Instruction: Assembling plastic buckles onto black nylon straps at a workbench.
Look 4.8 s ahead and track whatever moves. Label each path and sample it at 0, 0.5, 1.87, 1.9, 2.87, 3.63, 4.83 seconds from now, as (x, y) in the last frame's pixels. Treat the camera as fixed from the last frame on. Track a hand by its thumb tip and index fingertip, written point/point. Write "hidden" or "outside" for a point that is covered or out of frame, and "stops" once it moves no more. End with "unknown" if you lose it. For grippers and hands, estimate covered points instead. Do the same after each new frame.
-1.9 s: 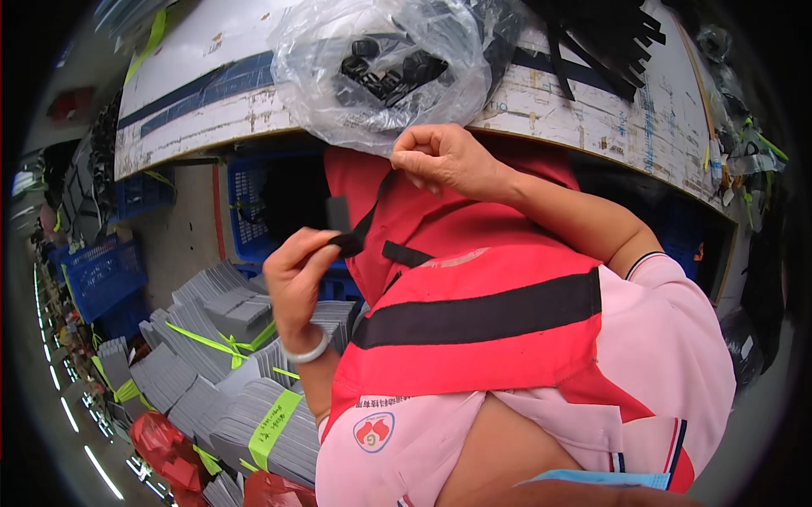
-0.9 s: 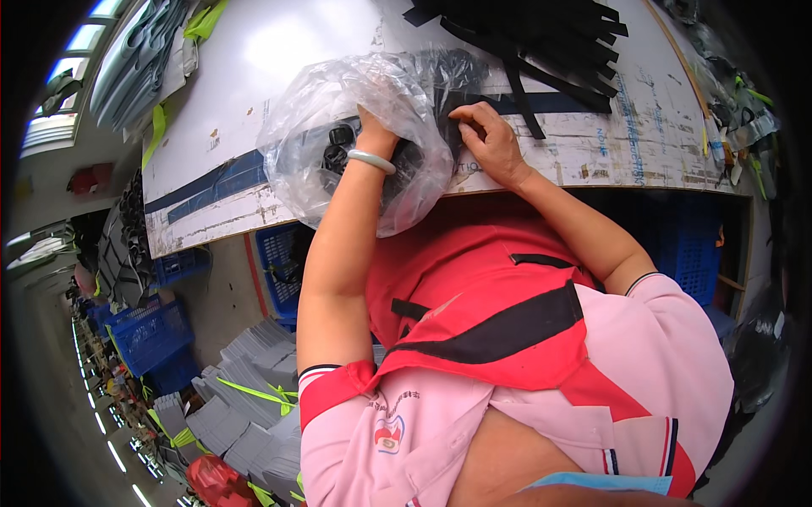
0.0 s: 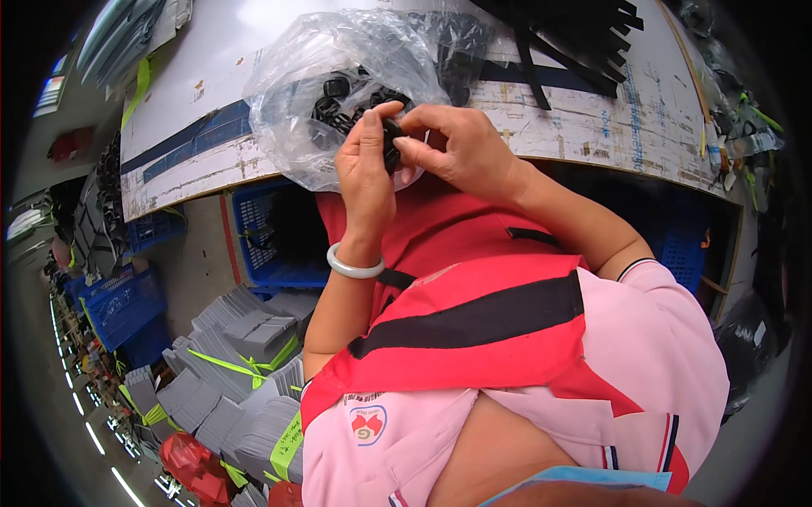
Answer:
bundle of black nylon straps: (568, 28) (568, 28) outside outside (535, 85) stops
black plastic buckle: (391, 139) (451, 182) (452, 202) (451, 202) (450, 200) (445, 200) (353, 213)
black nylon strap: hidden hidden hidden hidden hidden (423, 172) (424, 230)
left hand: (369, 115)/(398, 109) (433, 172)/(455, 183) (452, 199)/(455, 209) (450, 199)/(453, 209) (446, 204)/(453, 216) (439, 205)/(461, 198) (350, 218)/(352, 211)
right hand: (405, 142)/(402, 131) (458, 171)/(449, 168) (539, 8)/outside (543, 20)/outside (535, 6)/outside (436, 170)/(413, 150) (414, 185)/(407, 187)

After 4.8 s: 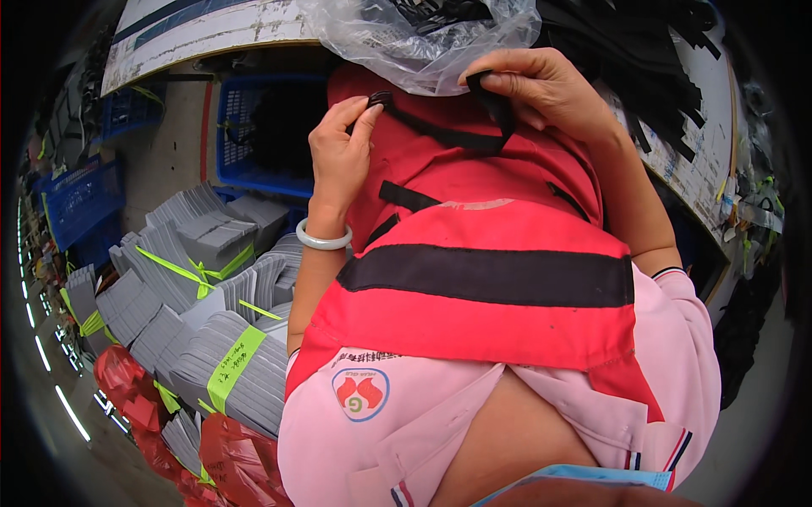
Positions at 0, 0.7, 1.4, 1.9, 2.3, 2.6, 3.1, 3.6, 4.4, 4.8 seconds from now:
black plastic buckle: (379, 100) (422, 89) (417, 98) (414, 99) (419, 104) (299, 167) hidden hidden hidden hidden
black nylon strap: (467, 139) (461, 149) (430, 103) (428, 119) (427, 119) (380, 146) hidden hidden hidden hidden
black plastic buckle: hidden hidden hidden hidden hidden hidden (347, 121) (425, 110) (415, 109) (418, 106)
black nylon strap: hidden hidden hidden hidden hidden hidden hidden (448, 124) (472, 147) (470, 140)
left hand: (376, 104)/(377, 99) (421, 102)/(418, 86) (408, 93)/(421, 92) (407, 103)/(410, 97) (412, 113)/(414, 104) (289, 167)/(296, 155) (354, 119)/(345, 94) (414, 112)/(439, 94) (401, 112)/(425, 101) (412, 111)/(423, 102)
right hand: (485, 82)/(471, 83) (446, 85)/(442, 103) (439, 107)/(440, 94) (431, 120)/(453, 125) (433, 98)/(436, 114) (458, 81)/(454, 90) (612, 79)/(617, 70) (463, 133)/(445, 112) (443, 117)/(445, 126) (442, 103)/(429, 101)

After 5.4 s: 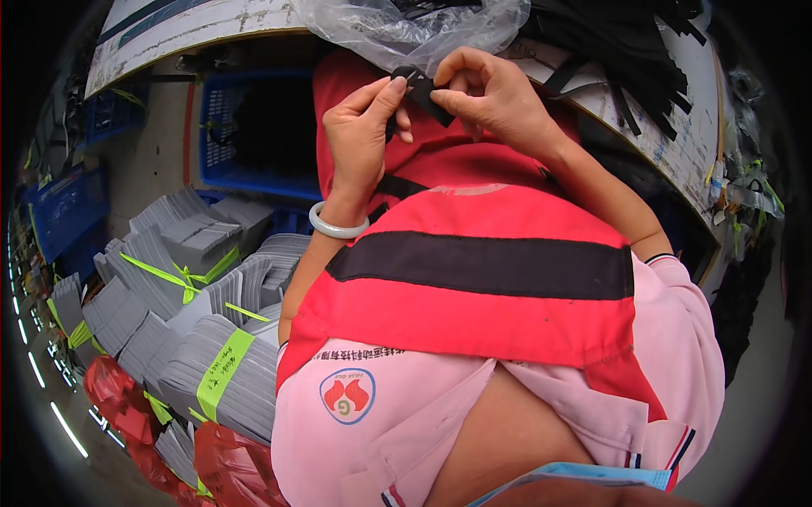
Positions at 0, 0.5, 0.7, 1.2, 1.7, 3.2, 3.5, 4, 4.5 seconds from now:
black plastic buckle: (406, 77) (408, 122) hidden hidden hidden hidden hidden hidden hidden
black nylon strap: (431, 101) (420, 103) (348, 154) hidden hidden hidden hidden hidden hidden
black plastic buckle: hidden hidden (227, 189) (381, 94) (389, 92) (405, 99) (407, 91) (409, 83) (386, 125)
black nylon strap: hidden hidden hidden (486, 74) (468, 110) (435, 110) (449, 113) (428, 103) (395, 143)
left hand: (401, 84)/(409, 80) (393, 123)/(403, 113) (205, 158)/(212, 145) (384, 90)/(396, 96) (370, 87)/(390, 87) (389, 96)/(405, 94) (393, 89)/(411, 89) (407, 94)/(407, 82) (374, 129)/(380, 118)
right hand: (438, 98)/(441, 89) (434, 76)/(435, 93) (527, 93)/(527, 83) (498, 88)/(494, 78) (445, 86)/(436, 87) (419, 92)/(411, 90) (422, 90)/(409, 83) (425, 90)/(425, 76) (423, 81)/(423, 98)

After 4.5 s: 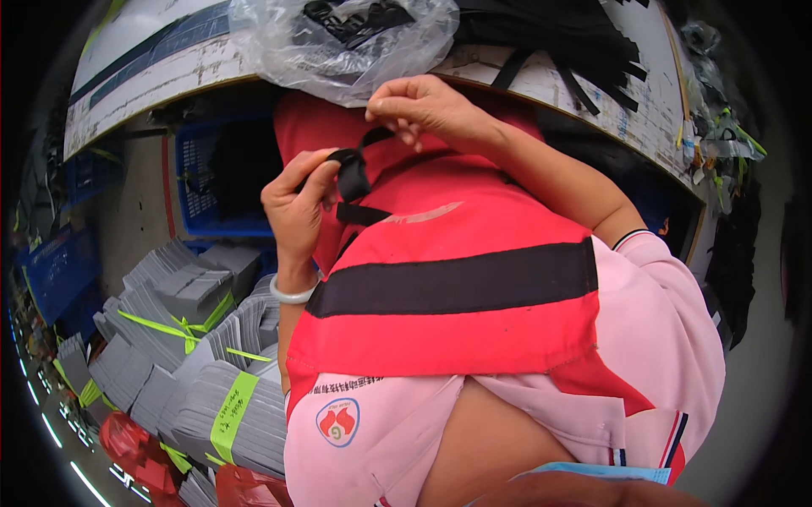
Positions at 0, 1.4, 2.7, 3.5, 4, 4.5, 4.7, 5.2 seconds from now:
black plastic buckle: hidden (354, 129) (360, 114) (357, 116) (355, 116) (249, 208) hidden hidden
black nylon strap: hidden (408, 154) (405, 135) (373, 132) (366, 129) (305, 182) hidden hidden
left hand: (334, 165)/(337, 153) (373, 138)/(371, 110) (359, 131)/(360, 105) (353, 126)/(351, 115) (358, 128)/(353, 115) (240, 215)/(234, 194) (236, 139)/(219, 112) (411, 35)/(385, 15)
right hand: (371, 110)/(374, 126) (393, 137)/(400, 150) (370, 106)/(363, 109) (373, 123)/(364, 100) (367, 116)/(360, 96) (389, 68)/(385, 83) (373, 125)/(376, 137) (392, 128)/(395, 139)

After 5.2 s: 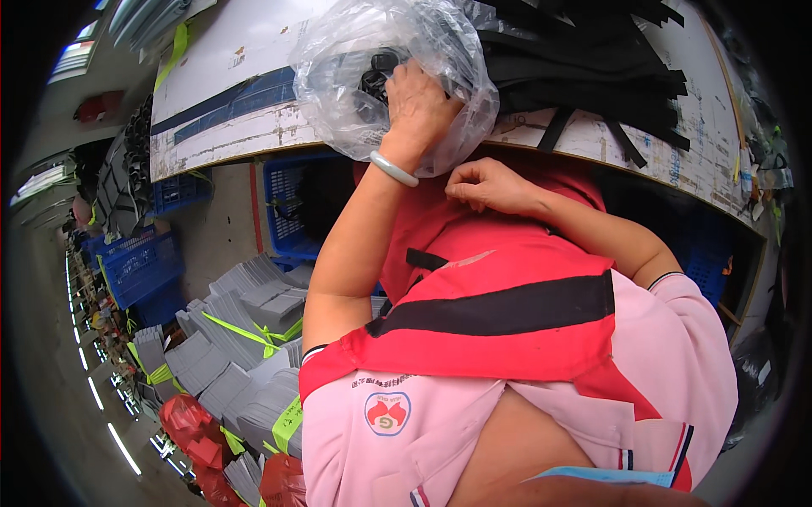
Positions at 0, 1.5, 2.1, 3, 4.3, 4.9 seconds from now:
black plastic buckle: hidden (430, 164) (457, 168) (457, 161) (439, 169) (437, 170)
black nylon strap: hidden hidden hidden (503, 206) (460, 189) (453, 190)
left hand: (461, 99)/(434, 78) (465, 165)/(460, 166) (460, 175)/(464, 162) (455, 173)/(452, 161) (432, 173)/(437, 170) (433, 180)/(434, 170)
right hand: (449, 193)/(453, 202) (446, 143)/(444, 138) (495, 138)/(492, 132) (471, 174)/(478, 192) (459, 184)/(459, 166) (451, 183)/(451, 163)

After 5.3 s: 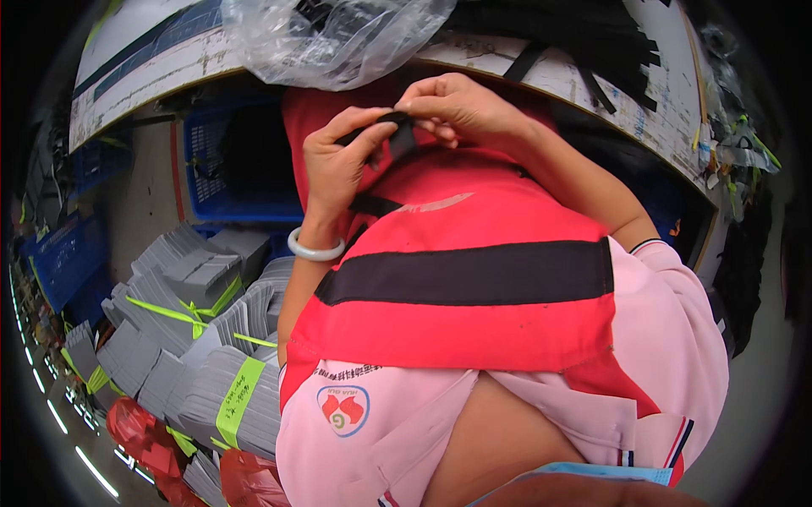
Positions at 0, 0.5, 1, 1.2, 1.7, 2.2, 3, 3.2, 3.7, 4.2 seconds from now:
black plastic buckle: hidden (217, 220) (401, 121) (399, 137) (382, 95) (391, 89) (397, 97) (398, 98) hidden hidden
black nylon strap: hidden (556, 44) (471, 105) (422, 102) (464, 106) (447, 133) (415, 121) (411, 117) (290, 155) hidden
black plastic buckle: hidden hidden hidden hidden hidden hidden hidden hidden (210, 232) (363, 115)
left hand: (387, 132)/(389, 121) (203, 203)/(196, 189) (429, 131)/(404, 74) (429, 143)/(404, 78) (390, 107)/(388, 97) (389, 107)/(385, 93) (386, 105)/(386, 96) (390, 111)/(391, 100) (193, 209)/(193, 196) (357, 117)/(363, 109)
right hand: (401, 104)/(404, 117) (552, 47)/(552, 31) (456, 100)/(450, 90) (425, 108)/(425, 111) (425, 77)/(425, 93) (412, 87)/(404, 93) (413, 115)/(431, 124) (413, 99)/(421, 111) (532, 55)/(533, 41) (507, 33)/(502, 19)

